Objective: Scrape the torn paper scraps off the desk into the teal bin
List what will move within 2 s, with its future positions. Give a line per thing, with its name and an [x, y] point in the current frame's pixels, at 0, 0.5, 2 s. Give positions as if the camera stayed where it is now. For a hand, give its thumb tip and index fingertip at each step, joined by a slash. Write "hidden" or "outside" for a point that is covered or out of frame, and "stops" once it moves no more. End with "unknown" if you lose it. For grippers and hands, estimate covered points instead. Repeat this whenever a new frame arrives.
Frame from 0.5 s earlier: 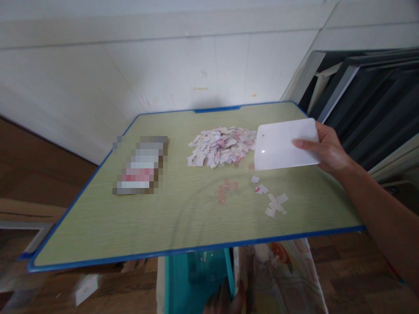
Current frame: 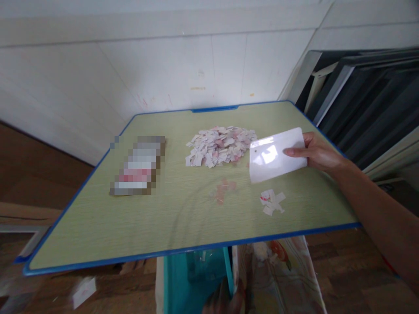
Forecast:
white plastic scraper: [278, 155] [280, 170] [288, 203]
small bunch of torn paper scraps: [272, 201] [274, 204] [279, 235]
right hand: [286, 154]/[281, 149] [290, 171]/[282, 167] [303, 208]/[302, 206]

